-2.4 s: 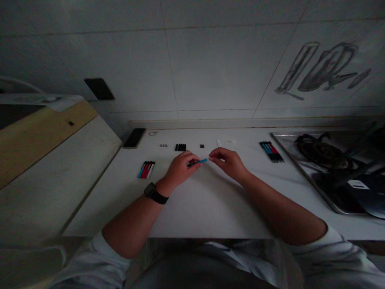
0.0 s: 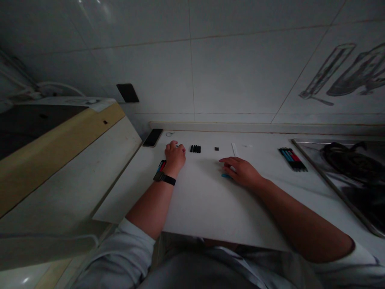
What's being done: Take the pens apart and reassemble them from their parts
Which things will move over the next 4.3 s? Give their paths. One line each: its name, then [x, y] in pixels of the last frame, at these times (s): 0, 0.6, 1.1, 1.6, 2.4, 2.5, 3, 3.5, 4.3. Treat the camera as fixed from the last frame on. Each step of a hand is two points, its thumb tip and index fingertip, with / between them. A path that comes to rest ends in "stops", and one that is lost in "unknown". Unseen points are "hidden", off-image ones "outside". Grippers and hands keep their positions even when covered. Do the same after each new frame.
black pen grip section: [200, 149] [200, 149] [201, 149] [206, 148] [222, 158] [221, 158] [220, 161] stops
left hand: [183, 152]/[184, 151] [191, 147]/[190, 146] [191, 146]/[191, 145] [192, 144]/[193, 149] [210, 161]/[210, 159] [210, 160]/[210, 159] [212, 162]/[211, 163] [212, 159]/[209, 169] [214, 163]/[212, 163]
right hand: [225, 168]/[219, 162] [209, 154]/[204, 148] [207, 151]/[201, 151] [208, 149]/[205, 148] [224, 160]/[222, 156] [223, 161]/[220, 157] [222, 163]/[219, 161] stops

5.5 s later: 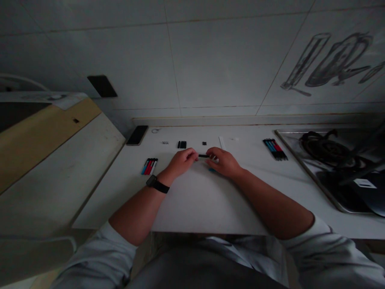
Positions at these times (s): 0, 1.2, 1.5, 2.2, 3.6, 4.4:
right hand: [207, 160]/[206, 156] [214, 146]/[210, 142] [211, 145]/[208, 144] [212, 145]/[210, 147] [211, 151]/[209, 150] [229, 150]/[226, 149]

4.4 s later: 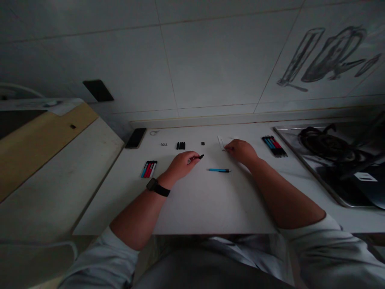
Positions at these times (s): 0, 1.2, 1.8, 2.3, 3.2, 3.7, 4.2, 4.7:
blue pen barrel with black end: [220, 170] [220, 170] [220, 170] [220, 170] [215, 169] [218, 149] [217, 152] [210, 158]
black pen grip section: [201, 157] [202, 158] [202, 158] [202, 159] [195, 150] [198, 153] [199, 155] [201, 159]
left hand: [199, 159]/[200, 158] [199, 161]/[201, 160] [198, 160]/[199, 159] [199, 161]/[200, 160] [193, 154]/[194, 152] [195, 156]/[196, 155] [196, 157]/[197, 156] [198, 158]/[200, 159]
right hand: [229, 149]/[225, 149] [224, 155]/[221, 155] [215, 155]/[212, 156] [213, 158]/[208, 156] [215, 171]/[214, 167] [216, 151]/[215, 150] [216, 153]/[213, 153] [211, 159]/[209, 158]

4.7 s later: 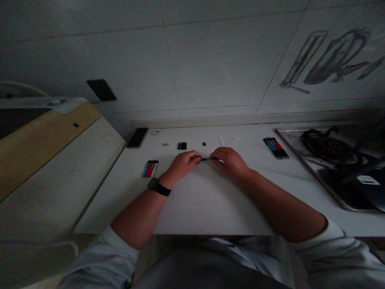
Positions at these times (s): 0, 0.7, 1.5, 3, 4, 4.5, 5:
blue pen barrel with black end: [212, 159] [212, 160] [212, 159] [211, 158] [211, 150] [228, 144] [229, 144]
black pen grip section: [202, 159] [202, 159] [202, 159] [203, 158] [201, 154] [225, 157] [225, 156]
right hand: [212, 160]/[210, 159] [212, 161]/[209, 160] [212, 160]/[209, 159] [212, 159]/[209, 158] [215, 151]/[216, 148] [229, 138]/[232, 133] [231, 137]/[233, 133]

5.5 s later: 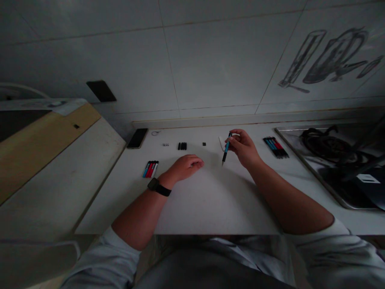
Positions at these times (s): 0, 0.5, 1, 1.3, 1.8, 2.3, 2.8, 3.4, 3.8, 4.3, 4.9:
blue pen barrel with black end: [228, 144] [251, 132] [276, 134] [261, 142] [260, 145] [264, 143] stops
black pen grip section: [224, 157] [245, 142] [256, 148] [261, 151] [268, 155] hidden hidden hidden hidden hidden hidden
small silver pen tip: [222, 164] [241, 149] [254, 153] [261, 155] [272, 159] hidden hidden hidden hidden hidden hidden
right hand: [229, 138]/[232, 133] [254, 125]/[258, 120] [268, 135]/[271, 132] [258, 143]/[263, 140] [265, 146]/[270, 146] [269, 149]/[274, 147] [268, 150]/[276, 148] [271, 149]/[277, 147] unknown

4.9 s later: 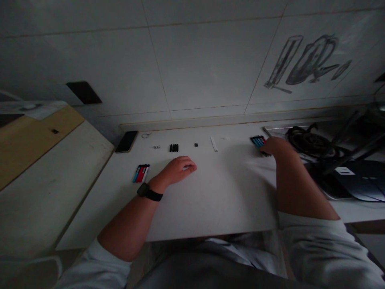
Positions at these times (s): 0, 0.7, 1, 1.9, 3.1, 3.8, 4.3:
white pen barrel with black end: [146, 173] [146, 173] [146, 173] hidden [153, 172] [191, 165] [192, 157]
left hand: [197, 167]/[197, 170] [196, 168]/[196, 170] [196, 168]/[196, 170] [155, 156]/[153, 157] [153, 170]/[153, 170] [194, 168]/[194, 166] [193, 158]/[191, 158]
right hand: [262, 150]/[266, 147] [262, 149]/[265, 146] [252, 139]/[255, 141] [204, 168]/[206, 170] [204, 168]/[205, 171] [200, 171]/[198, 169] [198, 166]/[199, 167]

